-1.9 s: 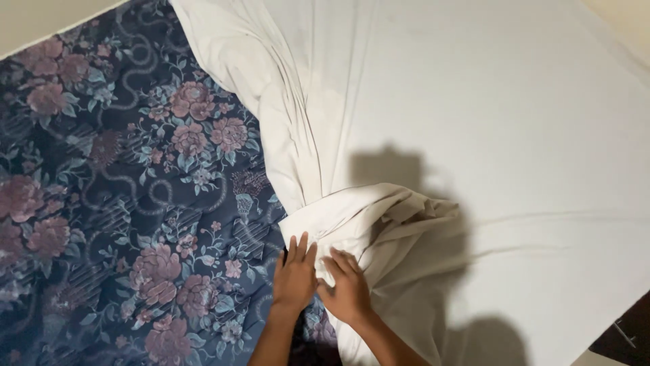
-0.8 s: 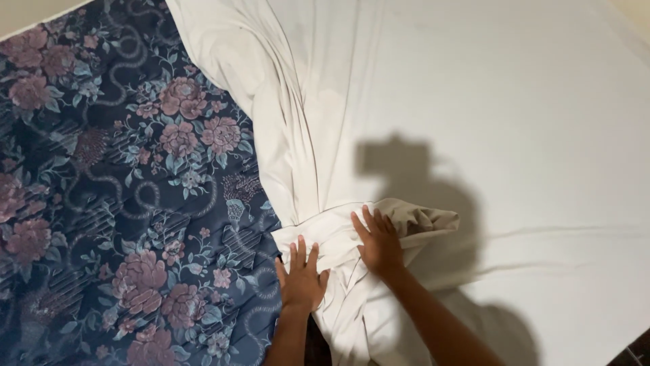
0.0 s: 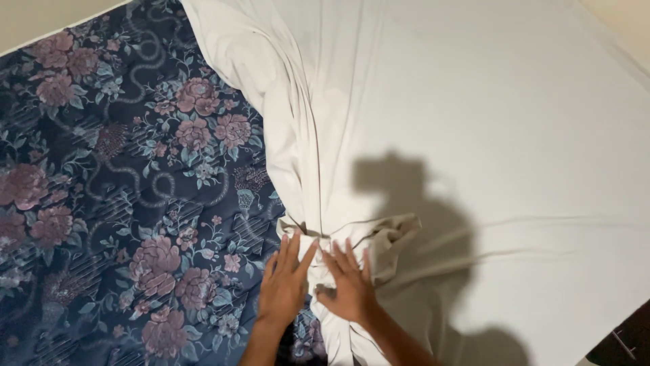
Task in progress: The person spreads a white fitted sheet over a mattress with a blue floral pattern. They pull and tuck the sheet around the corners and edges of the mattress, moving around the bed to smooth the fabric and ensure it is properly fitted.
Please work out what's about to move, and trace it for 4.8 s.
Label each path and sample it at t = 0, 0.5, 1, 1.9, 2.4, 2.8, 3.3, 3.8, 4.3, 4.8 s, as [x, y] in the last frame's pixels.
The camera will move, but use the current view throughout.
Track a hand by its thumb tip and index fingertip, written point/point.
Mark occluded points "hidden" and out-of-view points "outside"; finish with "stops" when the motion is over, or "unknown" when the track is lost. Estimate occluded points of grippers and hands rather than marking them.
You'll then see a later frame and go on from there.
white fitted sheet: [432, 144] [423, 149] [408, 149] [420, 146] [427, 156] [428, 196] stops
left hand: [299, 278]/[314, 240] [306, 275]/[324, 249] [314, 275]/[318, 251] [295, 281]/[302, 267] [282, 306]/[288, 272] [228, 360]/[233, 317] outside outside outside outside
right hand: [320, 293]/[326, 250] [321, 311]/[343, 247] [325, 289]/[336, 249] [316, 298]/[318, 262] [308, 306]/[321, 270] [333, 349]/[352, 306] outside outside outside outside

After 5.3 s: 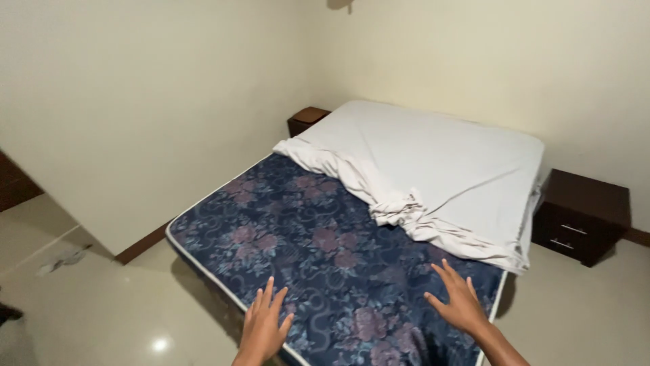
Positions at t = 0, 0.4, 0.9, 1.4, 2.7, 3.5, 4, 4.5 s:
left hand: [291, 316]/[284, 287] [256, 316]/[249, 287] [246, 269]/[240, 245] [216, 260]/[212, 238] [175, 174]/[176, 164] [172, 150]/[175, 142] [180, 138]/[187, 131] [199, 128]/[206, 121]
right hand: [427, 296]/[435, 264] [398, 288]/[405, 257] [363, 250]/[371, 225] [322, 227]/[330, 205] [260, 171]/[269, 156] [250, 167]/[263, 154] [249, 162]/[262, 150] [243, 152]/[255, 141]

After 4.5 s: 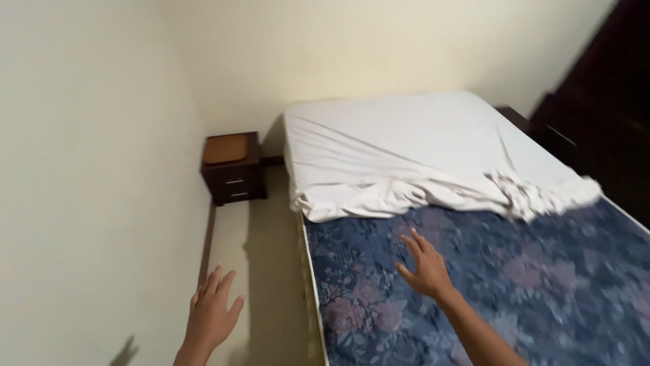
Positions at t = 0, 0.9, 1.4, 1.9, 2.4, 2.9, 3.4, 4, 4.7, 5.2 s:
white fitted sheet: [411, 153] [411, 153] [411, 153] [411, 153] [411, 153] [411, 153] [371, 166] [371, 180] stops
left hand: [241, 297]/[231, 272] [222, 259]/[221, 236] [246, 220]/[245, 200] [276, 184]/[275, 169] [288, 182]/[290, 168] [324, 189]/[327, 178] [371, 199]/[369, 179] [378, 211]/[376, 189] [379, 212]/[376, 193] [377, 222]/[380, 207]
right hand: [399, 266]/[404, 236] [385, 280]/[398, 251] [388, 252]/[400, 225] [396, 222]/[408, 198] [388, 219]/[399, 193] [379, 208]/[389, 182] [379, 216]/[386, 193] [379, 210]/[383, 188] [384, 211]/[381, 192] [388, 220]/[384, 205]

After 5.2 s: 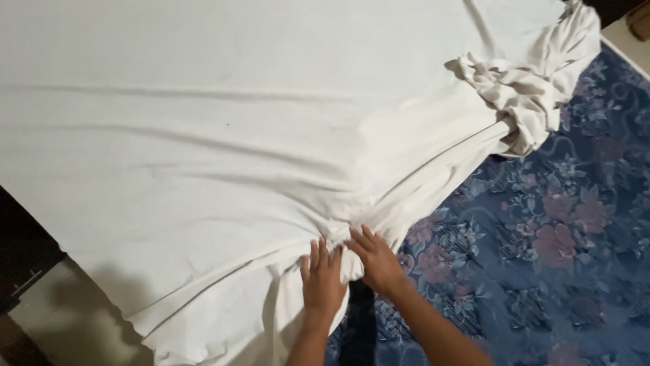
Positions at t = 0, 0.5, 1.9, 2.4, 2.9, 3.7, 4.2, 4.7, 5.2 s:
white fitted sheet: [272, 114] [269, 106] [267, 111] [271, 125] [266, 122] [267, 121] [268, 113] [282, 124] [274, 135]
left hand: [344, 282]/[338, 246] [351, 299]/[345, 262] [396, 308]/[380, 251] [383, 286]/[365, 243] [377, 286]/[372, 248] [399, 321]/[396, 283] [401, 310]/[401, 278] [377, 285]/[358, 240] [405, 322]/[383, 268]
right hand: [363, 272]/[345, 240] [366, 291]/[354, 258] [405, 290]/[407, 239] [392, 263]/[373, 224] [400, 266]/[378, 238] [425, 297]/[404, 271] [431, 296]/[414, 263] [404, 292]/[413, 258] [391, 276]/[384, 245]

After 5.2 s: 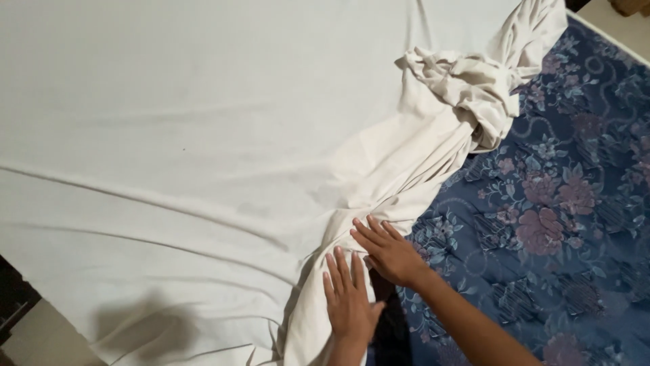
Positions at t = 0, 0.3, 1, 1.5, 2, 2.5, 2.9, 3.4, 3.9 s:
white fitted sheet: [234, 137] [234, 143] [231, 147] [248, 140] [257, 148] [248, 152] [257, 154] [261, 158] [243, 183]
left hand: [385, 304]/[353, 253] [375, 296]/[348, 247] [369, 299]/[361, 260] [391, 321]/[389, 284] [408, 348]/[411, 309] [414, 364]/[416, 323] [417, 365]/[419, 325] outside/[417, 330] outside
right hand: [367, 260]/[354, 230] [377, 275]/[352, 230] [389, 272]/[366, 243] [416, 297]/[393, 268] [436, 322]/[417, 294] [440, 336]/[421, 308] [444, 339]/[426, 311] [439, 348]/[425, 317] outside/[426, 349]

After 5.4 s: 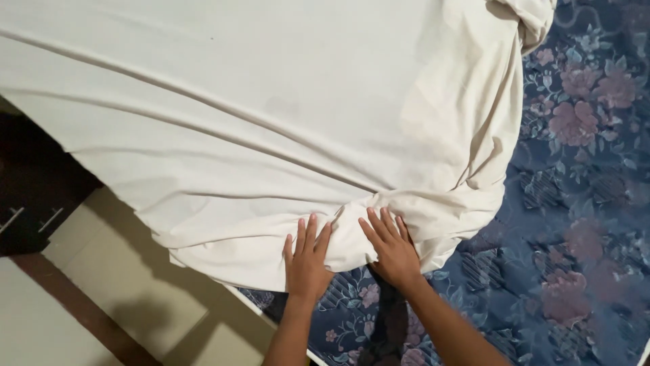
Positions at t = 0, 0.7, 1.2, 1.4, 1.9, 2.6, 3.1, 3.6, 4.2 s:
white fitted sheet: [289, 71] [295, 84] [293, 87] [304, 89] [310, 83] [335, 81] stops
left hand: [328, 265]/[328, 223] [320, 251]/[325, 224] [320, 296]/[325, 272] [316, 296]/[323, 272] [316, 309]/[322, 279] outside outside outside outside
right hand: [370, 257]/[361, 218] [368, 254]/[358, 220] [383, 312]/[371, 277] [390, 309]/[372, 275] [394, 319]/[372, 287] outside outside outside unknown

